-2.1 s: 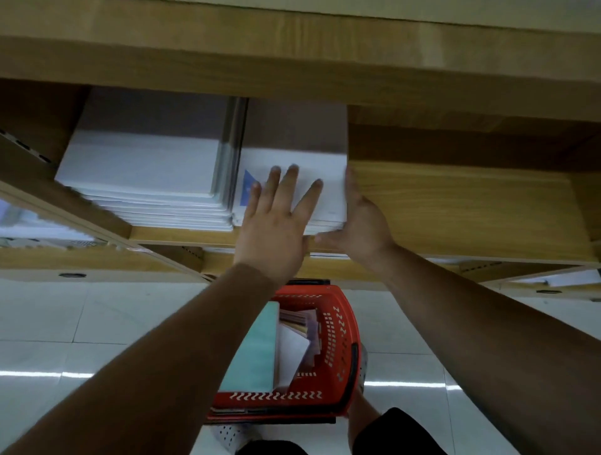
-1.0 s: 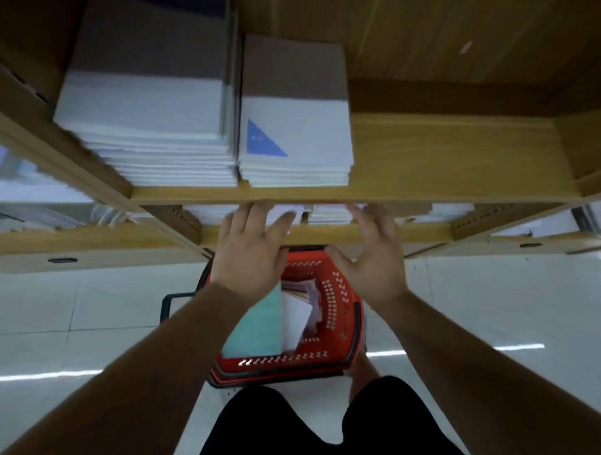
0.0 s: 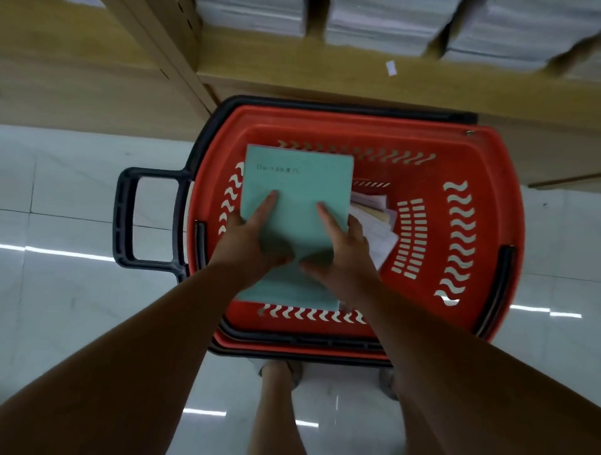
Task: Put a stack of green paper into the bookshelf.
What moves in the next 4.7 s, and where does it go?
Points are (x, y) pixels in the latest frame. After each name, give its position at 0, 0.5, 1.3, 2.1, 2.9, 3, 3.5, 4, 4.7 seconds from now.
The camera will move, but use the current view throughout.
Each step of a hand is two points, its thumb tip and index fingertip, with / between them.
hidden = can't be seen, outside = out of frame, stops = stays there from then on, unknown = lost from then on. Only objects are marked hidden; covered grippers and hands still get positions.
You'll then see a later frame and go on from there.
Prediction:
green paper stack: (294, 228) (302, 226) (320, 233) hidden hidden hidden hidden hidden hidden
left hand: (290, 256)/(270, 189) (286, 249)/(275, 187) (299, 247)/(261, 178) unknown
right hand: (298, 265)/(322, 201) (310, 236)/(330, 186) (341, 232)/(368, 183) unknown

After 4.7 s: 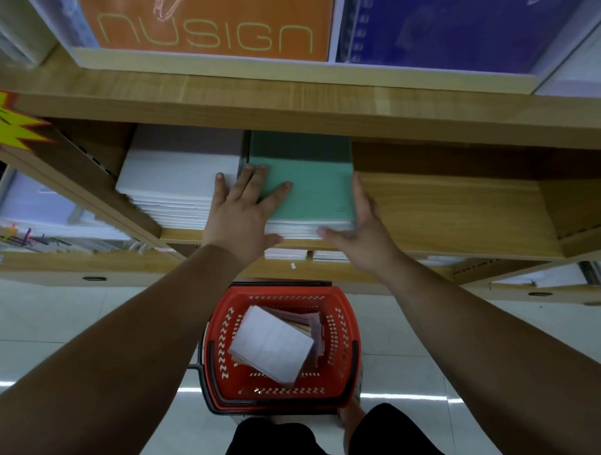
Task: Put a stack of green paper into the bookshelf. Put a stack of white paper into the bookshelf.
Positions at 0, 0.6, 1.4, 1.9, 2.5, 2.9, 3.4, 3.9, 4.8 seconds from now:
green paper stack: (302, 178) (300, 174) (295, 168) (298, 165) (296, 160) (296, 152) stops
left hand: (282, 232)/(286, 175) (273, 214)/(279, 161) (251, 234)/(236, 178) (254, 230)/(235, 178) (254, 239)/(234, 178) (239, 322)/(232, 296) (265, 364)/(253, 343) (266, 351)/(237, 349) (270, 345)/(238, 348)
right hand: (320, 230)/(348, 173) (317, 218)/(331, 166) (320, 180)/(324, 168) (352, 184)/(326, 193) (342, 188)/(326, 203) (321, 293)/(330, 279) (286, 337)/(288, 323) (272, 333)/(272, 312) (280, 328)/(279, 316)

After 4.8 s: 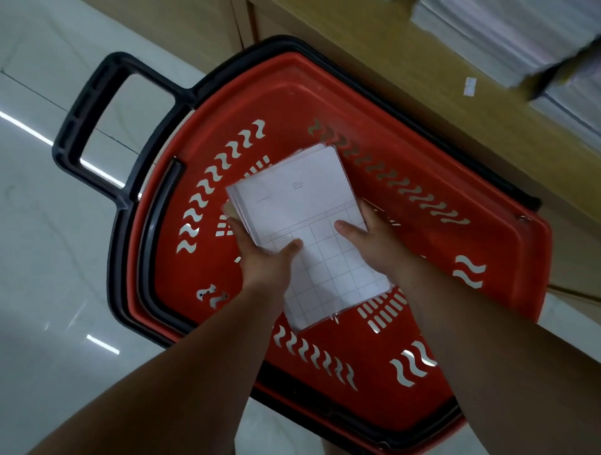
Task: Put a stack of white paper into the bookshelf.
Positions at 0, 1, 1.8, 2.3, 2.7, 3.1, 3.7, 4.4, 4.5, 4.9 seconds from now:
white grid paper stack: (308, 236) (309, 234) (310, 237) (316, 240) (317, 252) (449, 426) hidden hidden hidden hidden
left hand: (299, 242)/(233, 212) (286, 223)/(227, 198) (291, 228)/(233, 214) (298, 223)/(230, 199) (287, 226)/(228, 176) (327, 290)/(232, 130) unknown
right hand: (334, 221)/(338, 196) (343, 217)/(348, 193) (347, 217)/(345, 194) (348, 209)/(361, 168) (341, 222)/(356, 175) (459, 295)/(471, 207) unknown

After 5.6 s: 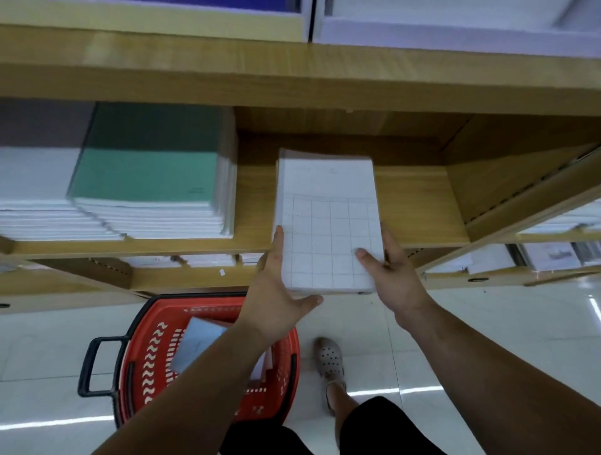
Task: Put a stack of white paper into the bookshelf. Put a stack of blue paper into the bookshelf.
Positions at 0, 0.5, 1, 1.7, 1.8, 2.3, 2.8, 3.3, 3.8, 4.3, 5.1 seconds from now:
white grid paper stack: (329, 222) (294, 188) (296, 182) (287, 175) (286, 175) (285, 179) (283, 179) (281, 182) (280, 178) (278, 179) hidden
left hand: (322, 299)/(278, 226) (287, 270)/(265, 206) (270, 264)/(279, 214) (268, 262)/(275, 228) (271, 280)/(269, 249) (284, 297)/(262, 253) (286, 282)/(254, 231) (281, 255)/(280, 212) (281, 221)/(293, 185) (274, 221)/(288, 184) (208, 378)/(189, 364)
right hand: (356, 249)/(369, 219) (322, 211)/(332, 189) (314, 254)/(341, 199) (305, 248)/(329, 208) (309, 248)/(333, 210) (312, 242)/(341, 207) (291, 235)/(332, 203) (316, 207)/(339, 186) (292, 229)/(325, 173) (290, 229)/(312, 181) (228, 358)/(231, 339)

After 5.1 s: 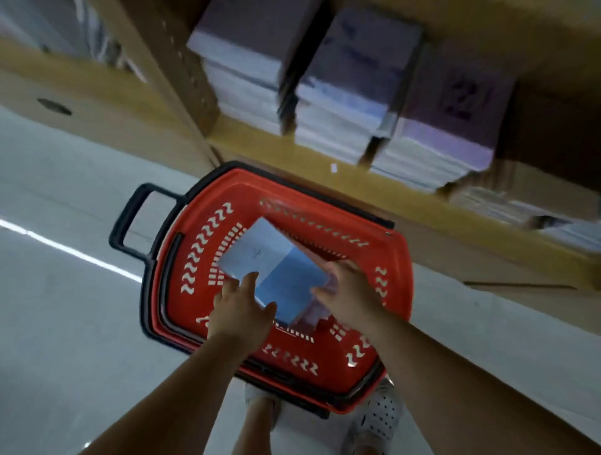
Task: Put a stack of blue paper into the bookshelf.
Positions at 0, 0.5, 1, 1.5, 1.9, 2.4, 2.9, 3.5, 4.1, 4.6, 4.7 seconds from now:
blue paper stack: (275, 269) (269, 267) (273, 265) (273, 265) (274, 267) (292, 280) (297, 288) (299, 291) (313, 306) outside hidden
left hand: (275, 300)/(254, 269) (266, 269)/(228, 267) (271, 270)/(240, 276) (271, 273)/(240, 276) (273, 271)/(243, 274) (287, 281)/(257, 283) (291, 293)/(263, 286) (284, 294)/(259, 269) (290, 308)/(260, 269) outside/(269, 305) unknown
right hand: (311, 286)/(319, 263) (287, 260)/(291, 239) (292, 258)/(294, 233) (288, 257)/(291, 232) (291, 260)/(291, 238) (306, 276)/(308, 252) (314, 286)/(312, 265) (314, 286)/(318, 267) (339, 302)/(341, 275) (549, 424)/(530, 301) outside

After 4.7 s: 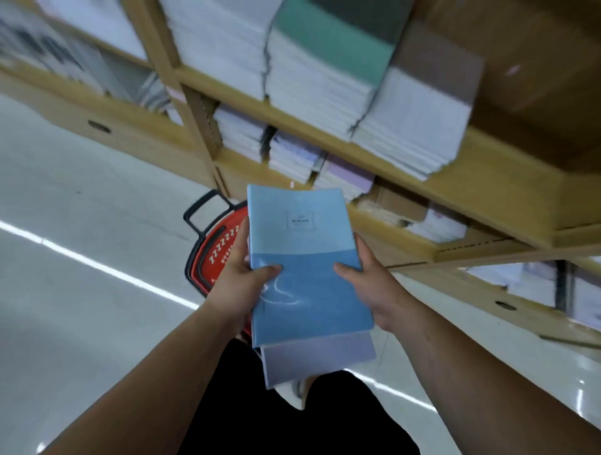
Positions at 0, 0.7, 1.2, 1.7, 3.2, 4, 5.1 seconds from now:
blue paper stack: (305, 263) (479, 244) (574, 201) (497, 183) (504, 159) (509, 147) (511, 141)
left hand: (281, 273)/(260, 218) (442, 243)/(456, 164) (554, 190)/(563, 127) (473, 182)/(467, 135) (464, 232)/(430, 204) (456, 193)/(459, 194) (498, 195)/(484, 192)
right hand: (335, 264)/(339, 231) (502, 273)/(531, 229) (592, 217)/outside (516, 193)/(525, 176) (515, 222)/(497, 230) (538, 214)/(500, 225) (488, 197)/(529, 172)

